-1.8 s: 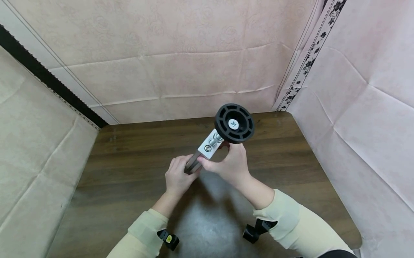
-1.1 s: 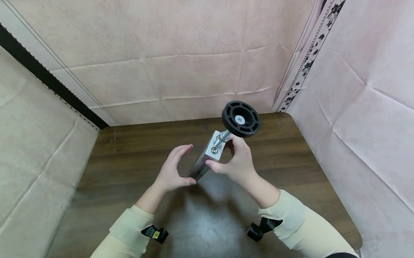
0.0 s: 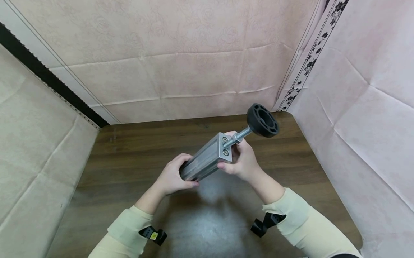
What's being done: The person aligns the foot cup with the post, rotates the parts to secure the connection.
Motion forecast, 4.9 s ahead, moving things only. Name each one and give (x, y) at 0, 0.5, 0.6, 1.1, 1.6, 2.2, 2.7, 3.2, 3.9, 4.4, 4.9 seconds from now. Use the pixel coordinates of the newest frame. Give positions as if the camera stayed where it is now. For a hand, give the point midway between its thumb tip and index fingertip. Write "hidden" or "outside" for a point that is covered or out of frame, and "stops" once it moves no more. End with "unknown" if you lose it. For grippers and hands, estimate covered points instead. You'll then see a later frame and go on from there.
silver aluminum post: (202, 161) (199, 163) (198, 163) (193, 167) (183, 173) (178, 178) (178, 181) stops
black foot cup with threaded stem: (261, 122) (263, 130) (263, 131) (262, 138) (249, 146) (247, 154) (250, 163) (249, 166) stops
left hand: (195, 172) (192, 172) (191, 172) (188, 174) (181, 178) (179, 181) stops
right hand: (218, 151) (219, 153) (219, 154) (220, 154) (244, 161) (251, 157) (250, 161) (249, 166) stops

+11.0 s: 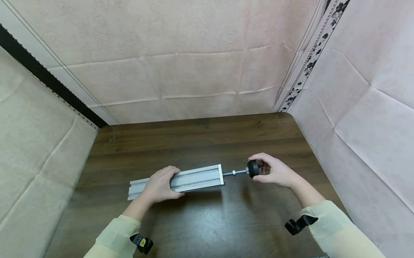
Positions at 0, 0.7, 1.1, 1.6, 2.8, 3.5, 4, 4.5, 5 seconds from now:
right hand: (250, 169) (249, 167) (246, 164) (246, 164) (245, 159) (248, 162) stops

